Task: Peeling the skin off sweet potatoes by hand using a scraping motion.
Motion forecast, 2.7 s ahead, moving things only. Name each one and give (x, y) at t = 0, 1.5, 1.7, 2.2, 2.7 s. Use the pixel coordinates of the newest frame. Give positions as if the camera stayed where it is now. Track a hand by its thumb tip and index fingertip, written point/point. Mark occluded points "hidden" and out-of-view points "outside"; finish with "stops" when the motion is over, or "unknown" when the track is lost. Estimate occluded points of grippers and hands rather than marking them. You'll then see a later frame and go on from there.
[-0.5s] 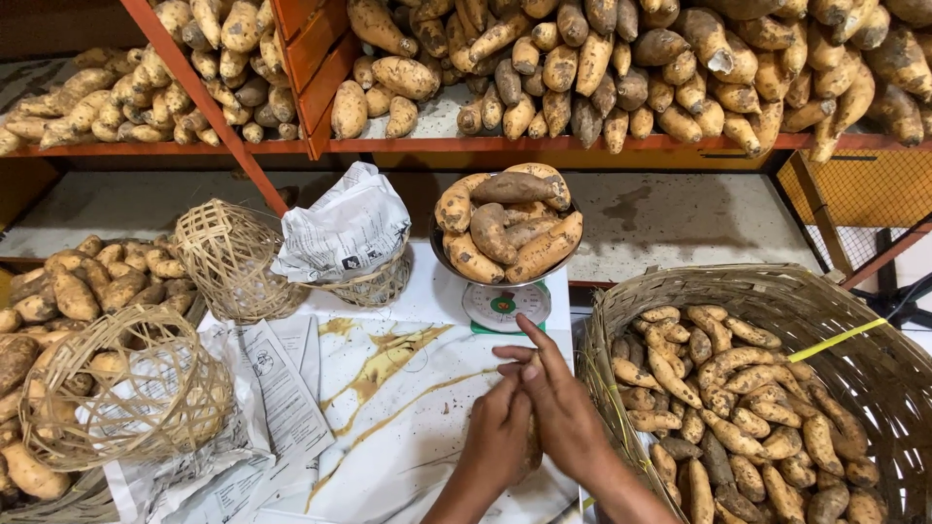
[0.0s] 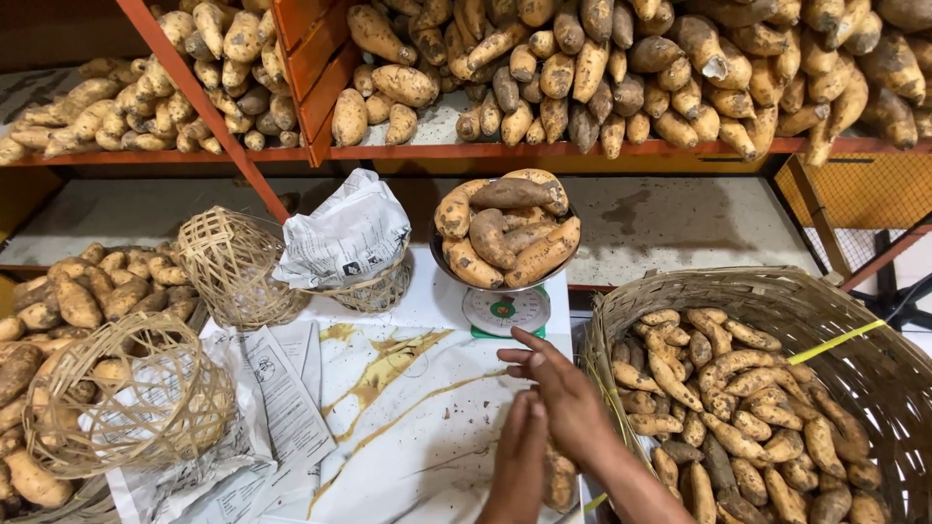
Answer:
slender tan sweet potato: (555, 469) (506, 375) (524, 448) (501, 381) (500, 373)
left hand: (537, 396)/(560, 395) (488, 371)/(496, 364) (512, 383)/(537, 383) (488, 366)/(499, 362) (488, 366)/(497, 362)
right hand: (533, 356)/(511, 330) (481, 421)/(483, 353) (512, 378)/(510, 319) (495, 415)/(503, 362) (484, 434)/(507, 367)

